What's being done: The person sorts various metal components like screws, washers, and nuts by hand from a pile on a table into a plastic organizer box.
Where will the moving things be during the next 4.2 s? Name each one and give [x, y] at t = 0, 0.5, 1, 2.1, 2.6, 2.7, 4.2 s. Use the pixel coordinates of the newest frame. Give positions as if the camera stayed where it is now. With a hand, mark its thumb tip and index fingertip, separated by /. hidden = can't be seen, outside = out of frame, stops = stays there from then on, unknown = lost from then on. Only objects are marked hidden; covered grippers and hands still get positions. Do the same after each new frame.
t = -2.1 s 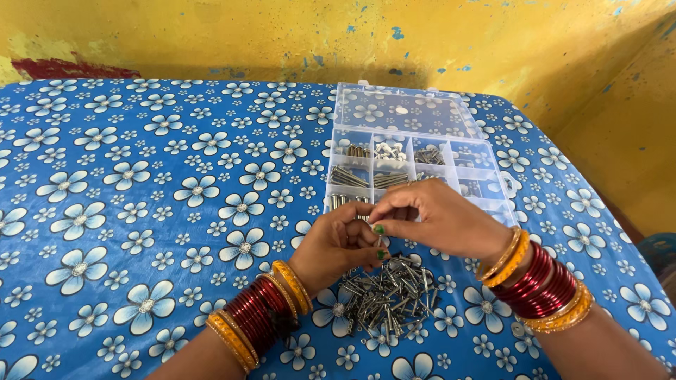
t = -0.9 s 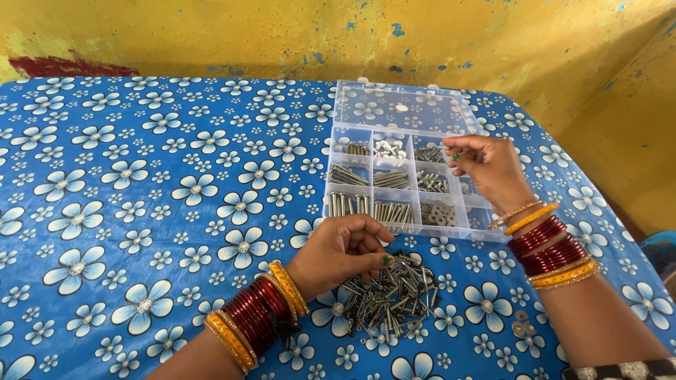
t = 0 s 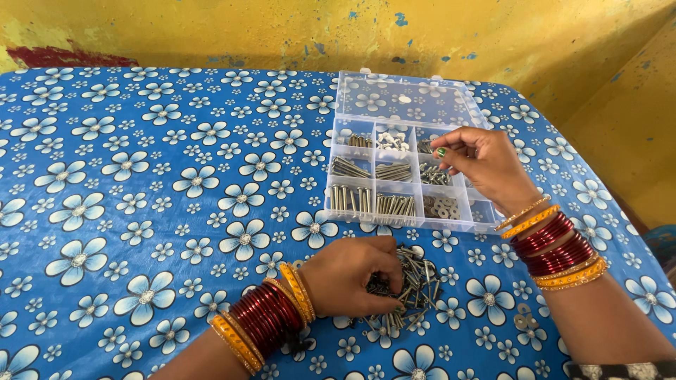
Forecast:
short silver screw: [433, 149] hidden hidden [462, 140] [442, 146] [441, 146] [454, 153]
left hand: [394, 308]/[389, 293] [394, 305]/[387, 293] [392, 283]/[391, 274] [394, 288]/[388, 283] [394, 274]/[389, 265] [395, 265]/[392, 258] [387, 248]/[394, 241]
right hand: [441, 154]/[434, 148] [425, 166]/[416, 160] [422, 204]/[409, 202] [455, 152]/[453, 142] [459, 161]/[441, 145] [458, 160]/[441, 146] [465, 154]/[465, 151]

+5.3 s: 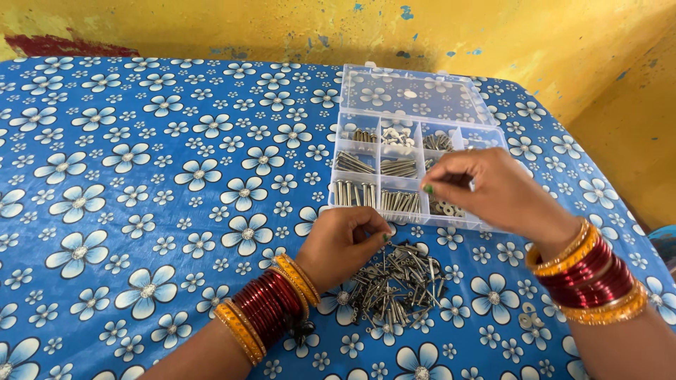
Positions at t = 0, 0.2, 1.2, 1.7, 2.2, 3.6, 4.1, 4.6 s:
small metal screw: hidden hidden hidden hidden [408, 252] [454, 194] [459, 131] [455, 140]
left hand: [384, 238]/[388, 234] [383, 246]/[390, 236] [392, 261]/[397, 249] [393, 263]/[396, 250] [397, 267]/[397, 260] [403, 251]/[404, 248] stops
right hand: [432, 190]/[425, 187] [424, 224]/[418, 217] [420, 267]/[427, 260] [428, 268]/[426, 254] [419, 268]/[414, 256] [464, 200]/[459, 193] [462, 134]/[465, 133] [460, 145]/[459, 136]

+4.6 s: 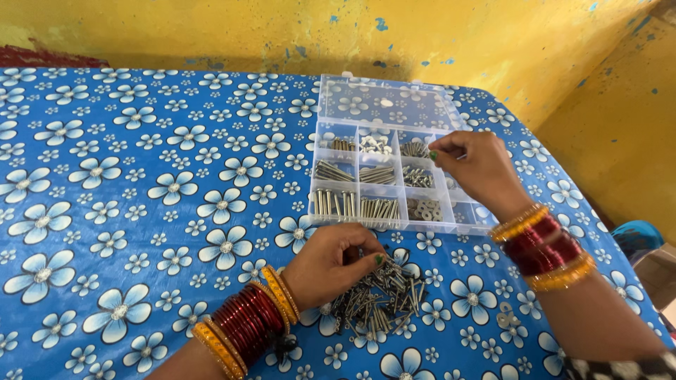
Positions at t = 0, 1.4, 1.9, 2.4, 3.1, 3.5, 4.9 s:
left hand: [380, 263]/[383, 260] [342, 222]/[350, 245] [357, 249]/[352, 254] [369, 293]/[372, 279] [372, 287]/[369, 280] [372, 279]/[382, 272] [372, 271]/[363, 264]
right hand: [435, 156]/[434, 147] [382, 315]/[353, 271] [395, 290]/[378, 278] [398, 285]/[386, 270] [400, 277]/[396, 269] [400, 285]/[397, 275] [406, 274]/[401, 264]

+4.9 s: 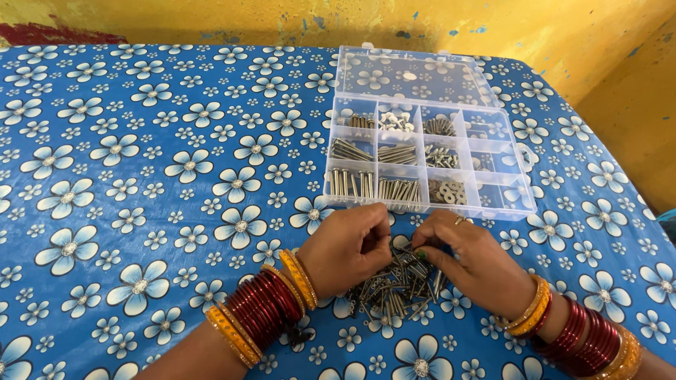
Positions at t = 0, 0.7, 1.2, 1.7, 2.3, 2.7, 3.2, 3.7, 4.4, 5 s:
left hand: [387, 250]/[379, 243] [386, 244]/[391, 235] [390, 237]/[390, 230] [387, 235]/[384, 227] [369, 219]/[383, 210] [360, 218]/[378, 209] [357, 250]/[381, 229] [376, 253]/[389, 240] [379, 257]/[382, 248] [380, 251]/[378, 242]
right hand: [423, 254]/[419, 244] [418, 266]/[408, 248] [418, 268]/[399, 252] [418, 271]/[404, 260] [422, 251]/[402, 223] [426, 249]/[394, 219] [433, 254]/[404, 249] [414, 273]/[403, 257] [437, 270]/[424, 264] [428, 275]/[424, 264]

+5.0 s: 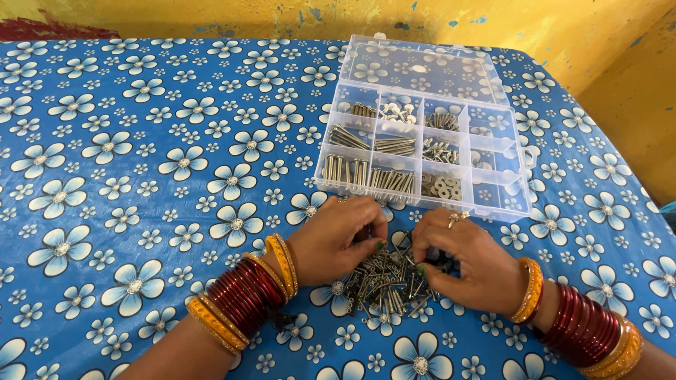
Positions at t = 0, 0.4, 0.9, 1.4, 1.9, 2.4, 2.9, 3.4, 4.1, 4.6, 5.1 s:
small dark nut: hidden hidden hidden hidden [419, 252] [489, 177] hidden hidden hidden hidden hidden
small dark nut: hidden hidden hidden hidden hidden [401, 231] [399, 224] [415, 245] [479, 184] [486, 182] [493, 196]
left hand: [379, 247]/[376, 238] [380, 250]/[387, 234] [393, 258]/[396, 253] [392, 268]/[390, 260] [394, 247]/[394, 240] [396, 234]/[394, 237] [395, 226]/[396, 223] [409, 242]/[416, 243] [408, 254]/[421, 243] [398, 257]/[417, 245] [412, 286]/[420, 268]
right hand: [428, 270]/[424, 259] [425, 258]/[412, 246] [419, 260]/[415, 253] [424, 277]/[414, 270] [433, 255]/[423, 249] [503, 183]/[489, 173] [475, 206]/[468, 191] [424, 253]/[422, 240] [489, 187]/[487, 178] [495, 185]/[494, 176] [455, 264]/[443, 259]

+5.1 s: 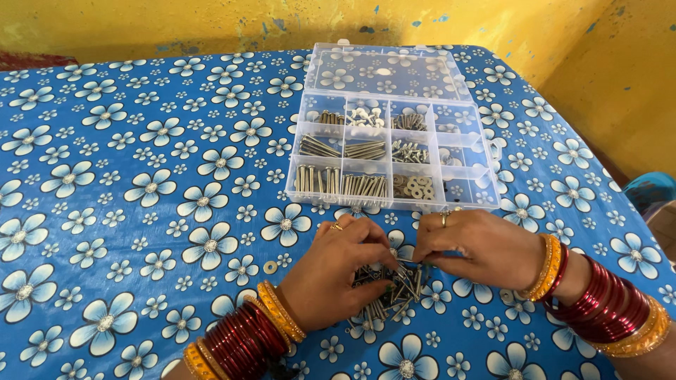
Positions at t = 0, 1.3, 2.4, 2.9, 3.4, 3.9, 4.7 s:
left hand: [387, 294]/[394, 274] [378, 255]/[387, 250] [365, 238]/[374, 229] [360, 231]/[365, 223] [362, 235]/[367, 227] [363, 237]/[369, 228] [360, 235]/[373, 227]
right hand: [428, 266]/[416, 262] [429, 255]/[423, 247] [422, 272]/[417, 263] [412, 275]/[413, 264] [414, 272]/[416, 264] [411, 270]/[408, 263] [406, 266]/[399, 260]

